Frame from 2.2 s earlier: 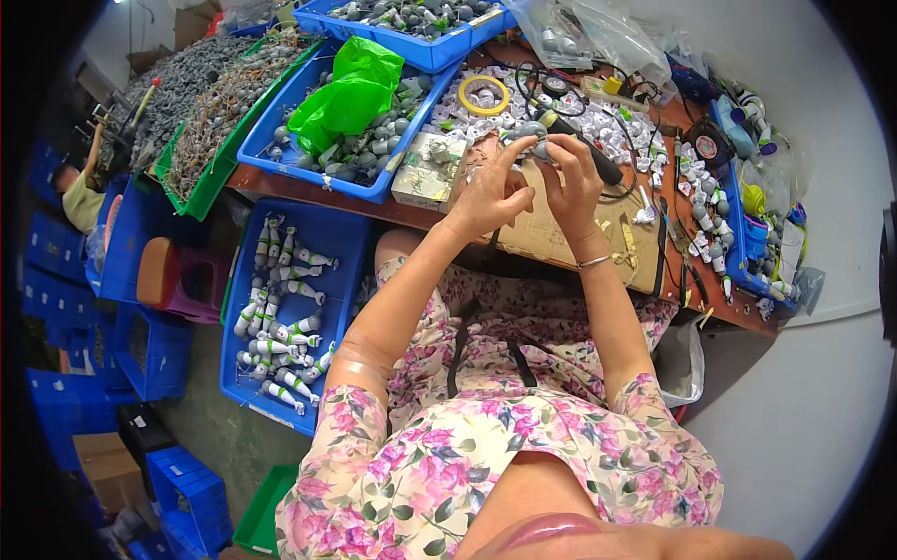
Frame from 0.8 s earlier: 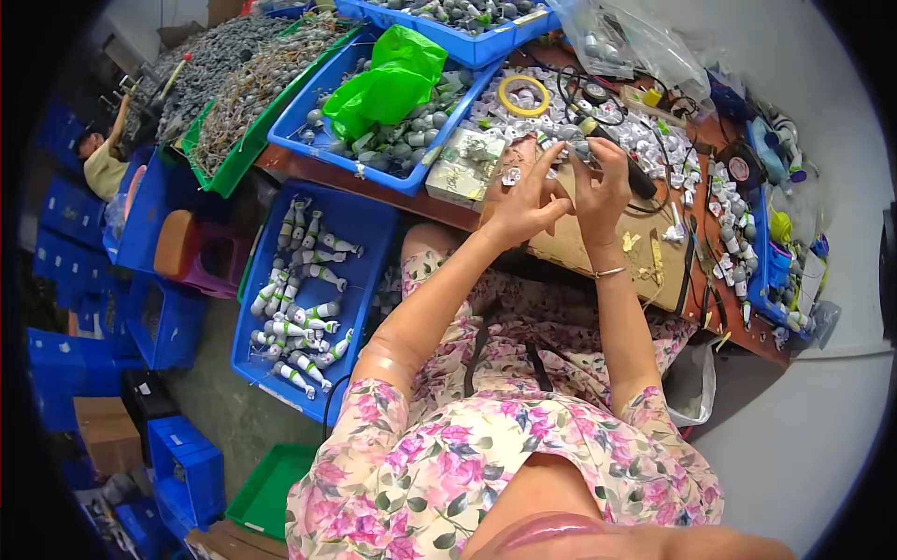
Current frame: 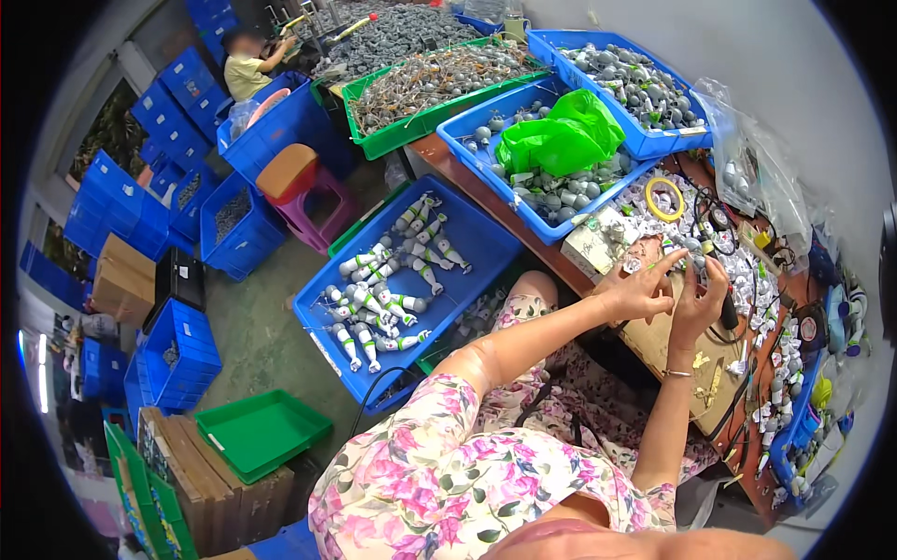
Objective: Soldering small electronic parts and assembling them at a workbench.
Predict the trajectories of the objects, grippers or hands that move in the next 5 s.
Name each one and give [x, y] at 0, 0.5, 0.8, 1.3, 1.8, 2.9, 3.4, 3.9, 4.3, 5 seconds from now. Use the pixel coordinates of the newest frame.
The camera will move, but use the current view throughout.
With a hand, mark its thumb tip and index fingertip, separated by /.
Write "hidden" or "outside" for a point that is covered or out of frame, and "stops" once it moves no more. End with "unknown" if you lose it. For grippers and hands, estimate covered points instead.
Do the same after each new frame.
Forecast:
gray toy limb assembly: [697, 260] [698, 264] [697, 269] [700, 312] [671, 316] [660, 321] [659, 329] [667, 335] stops
left hand: [666, 306]/[681, 247] [666, 307]/[682, 250] [666, 311]/[682, 256] [662, 264]/[670, 244] [666, 327]/[674, 308] [655, 333]/[669, 304] [657, 335]/[666, 317] stops
right hand: [692, 266]/[706, 258] [692, 269]/[707, 261] [692, 272]/[707, 266] [711, 317]/[716, 303] [683, 319]/[691, 292] [662, 344]/[670, 322] [679, 293]/[679, 282] [682, 260]/[684, 253] [686, 272]/[687, 264] [696, 279]/[704, 270]

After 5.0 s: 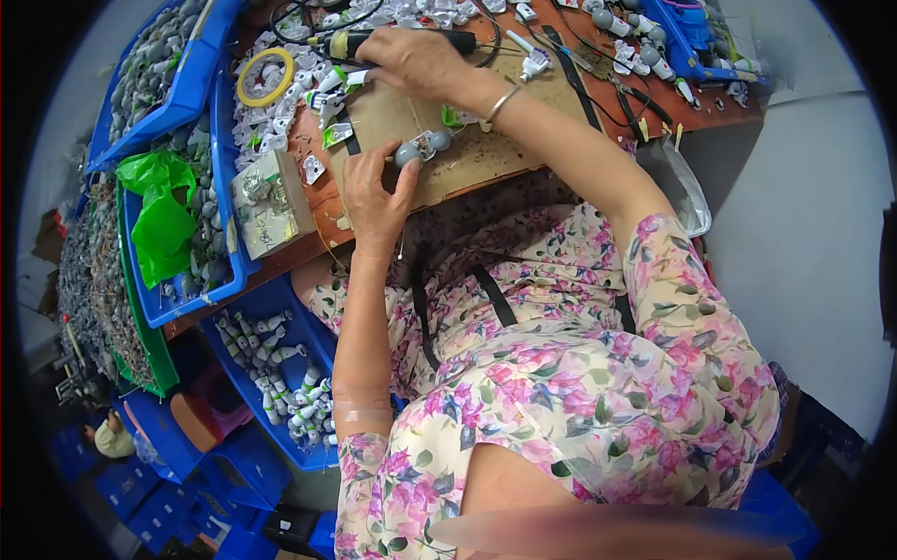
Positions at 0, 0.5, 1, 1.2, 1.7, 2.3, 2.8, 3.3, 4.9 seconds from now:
small white-handled screwdriver: [519, 41] [519, 41] [519, 41] [499, 25] [483, 139] [463, 145] [450, 145] hidden [479, 148]
right hand: [375, 68]/[370, 53] [550, 86]/[553, 80] [523, 31]/[521, 27] [506, 33]/[510, 28] [488, 146]/[479, 130] [467, 162]/[462, 154] [462, 155]/[461, 149] [442, 119]/[454, 115] [472, 137]/[478, 127]

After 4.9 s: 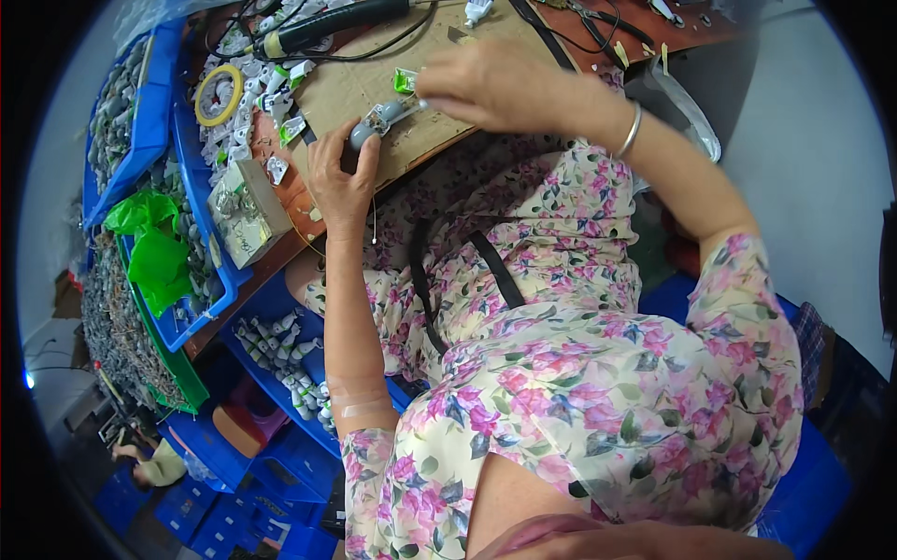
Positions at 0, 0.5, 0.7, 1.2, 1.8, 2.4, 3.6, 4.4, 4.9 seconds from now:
gray toy limb assembly: [376, 122] [376, 122] [375, 122] [375, 122] [378, 125] [381, 127] [383, 121] [356, 121] [348, 120]
small white-handled screwdriver: [421, 105] [425, 113] [425, 106] [444, 83] [337, 90] stops
left hand: [373, 140]/[356, 124] [373, 136]/[357, 122] [373, 138]/[357, 123] [372, 138]/[356, 122] [372, 144]/[356, 123] [378, 144]/[360, 128] [381, 139]/[361, 121] [350, 139]/[334, 123] [352, 122]/[338, 104]
right hand: [421, 96]/[427, 84] [437, 116]/[435, 102] [437, 105]/[434, 94] [458, 77]/[454, 66] [362, 58]/[361, 54] [382, 44]/[375, 36] [314, 62]/[311, 59] [287, 85]/[284, 80] [279, 69]/[288, 57]

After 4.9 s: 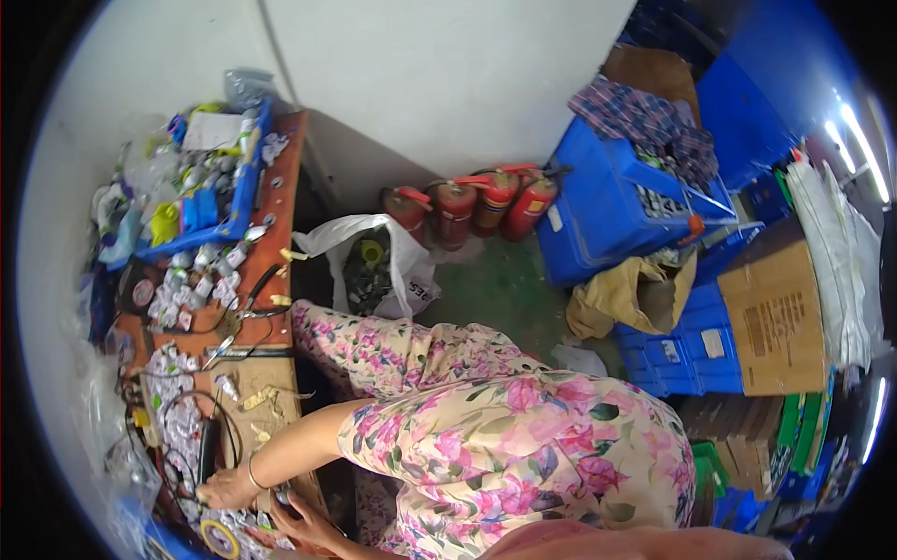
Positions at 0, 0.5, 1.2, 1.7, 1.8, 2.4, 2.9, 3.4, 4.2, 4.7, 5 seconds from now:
gray toy limb assembly: [283, 496] [284, 493] [285, 489] [286, 489] [286, 487] [288, 493] [290, 486] [302, 497] [291, 495] stops
black electric screwdriver: [209, 451] [209, 451] [209, 451] [209, 451] [209, 451] [209, 451] [209, 451] [209, 451] [197, 464] [188, 473] [190, 493]
white plastic cover with red dot: hidden hidden [271, 408] [253, 417] [266, 453] [284, 490] [286, 483] [298, 494] [287, 493] stops
left hand: [284, 495]/[270, 495] [293, 497]/[277, 485] [294, 496]/[283, 503] [294, 495]/[285, 500] [293, 494]/[285, 499] [294, 491]/[288, 498] [302, 492]/[289, 497] [314, 493]/[298, 498] [307, 498]/[288, 503] stops
right hand: [230, 509]/[225, 500] [243, 468]/[240, 467] [279, 410]/[261, 406] [266, 419]/[248, 418] [275, 451]/[257, 450] [292, 481]/[278, 483] [297, 473]/[281, 471] [305, 487]/[291, 486] [176, 481]/[158, 473] [155, 486]/[135, 461] [156, 501]/[138, 478]

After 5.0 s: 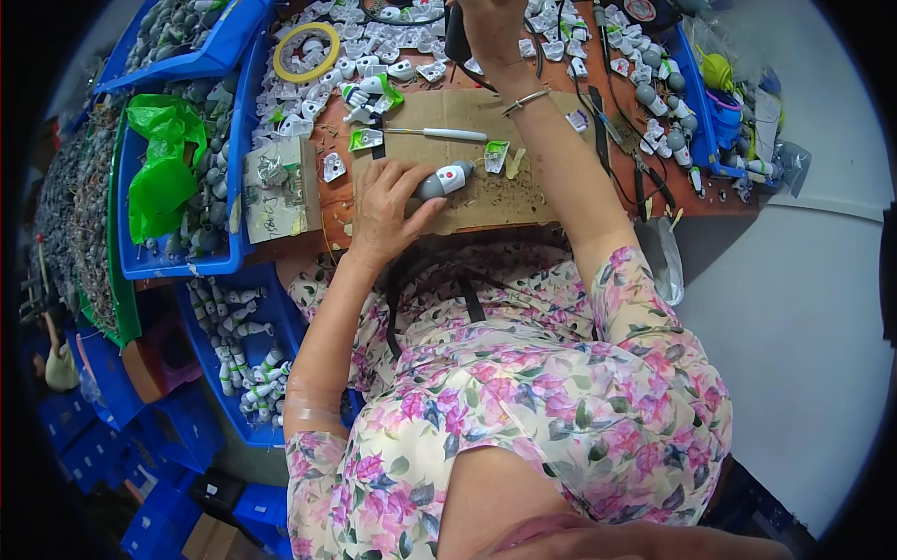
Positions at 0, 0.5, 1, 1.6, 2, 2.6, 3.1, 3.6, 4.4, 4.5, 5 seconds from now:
gray toy limb assembly: [444, 181] [448, 181] [448, 181] [448, 181] [451, 185] [439, 194] [437, 197] [449, 172] [368, 168] [364, 174] [334, 178]
black electric screwdriver: [457, 31] [457, 27] [444, 55] [478, 92] [506, 113] [476, 116] [488, 108] [464, 81] [448, 65] [457, 71] [484, 81]
green and white plastic shell: [496, 155] [496, 155] [496, 155] [496, 155] [496, 155] [496, 155] [496, 155] [496, 155] [377, 130] [369, 136] [324, 183]
white plastic cover with red dot: [451, 178] [454, 179] [454, 179] [454, 179] [459, 184] hidden hidden [458, 172] [362, 158] [358, 164] [322, 178]
left hand: [436, 200]/[430, 169] [435, 195]/[422, 160] [421, 138]/[411, 124] [433, 174]/[416, 146] [445, 203]/[433, 174] [442, 209]/[428, 181] [440, 209]/[428, 182] [440, 195]/[430, 158] [347, 178]/[367, 138] [339, 182]/[364, 140] [326, 197]/[324, 151]
right hand: outside outside outside [453, 58]/outside [453, 138]/[519, 38] [423, 179]/[477, 55] [432, 185]/[479, 52] [431, 4]/outside [455, 82]/[457, 45] [463, 86]/[468, 55] [395, 207]/[382, 180]

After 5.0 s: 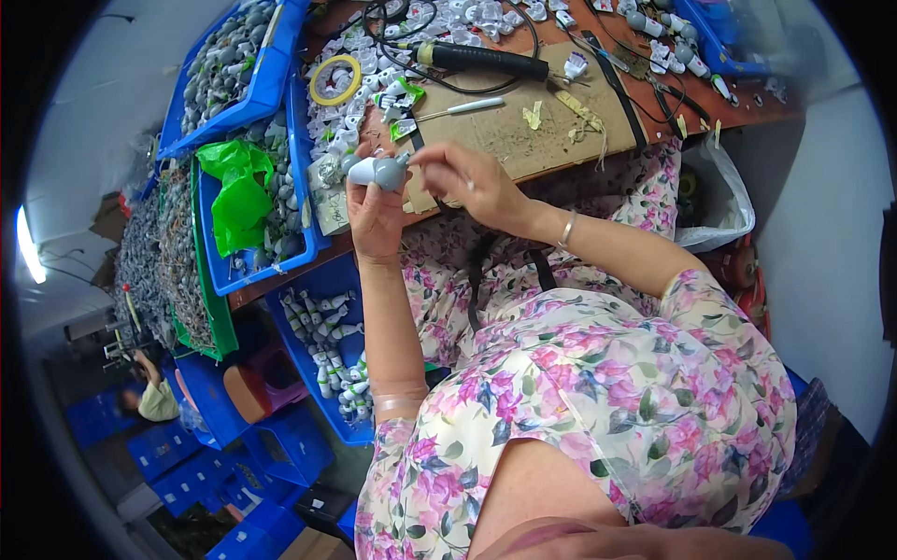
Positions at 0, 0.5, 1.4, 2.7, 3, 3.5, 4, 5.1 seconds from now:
gray toy limb assembly: [376, 171] [395, 202] [380, 210] [375, 197] [376, 195] [380, 181] [385, 176] [368, 198]
green and white plastic shell: [363, 171] [350, 210] [334, 233] [331, 212] [333, 209] [347, 178] [351, 170] [332, 185]
white plastic cover with red dot: [363, 171] [399, 201] [380, 211] [376, 199] [377, 197] [381, 186] [384, 180] [372, 199]
left hand: [372, 186]/[364, 152] [418, 206]/[393, 192] [403, 205]/[371, 203] [395, 195]/[357, 190] [398, 192]/[358, 188] [399, 177]/[362, 178] [402, 185]/[365, 179] [383, 202]/[356, 186]
right hand: [424, 176]/[409, 158] [371, 140]/[366, 144] [368, 154]/[366, 151] [368, 161]/[375, 170] [366, 159]/[374, 170] [373, 177]/[376, 159] [390, 185]/[377, 158] [364, 160]/[375, 159]

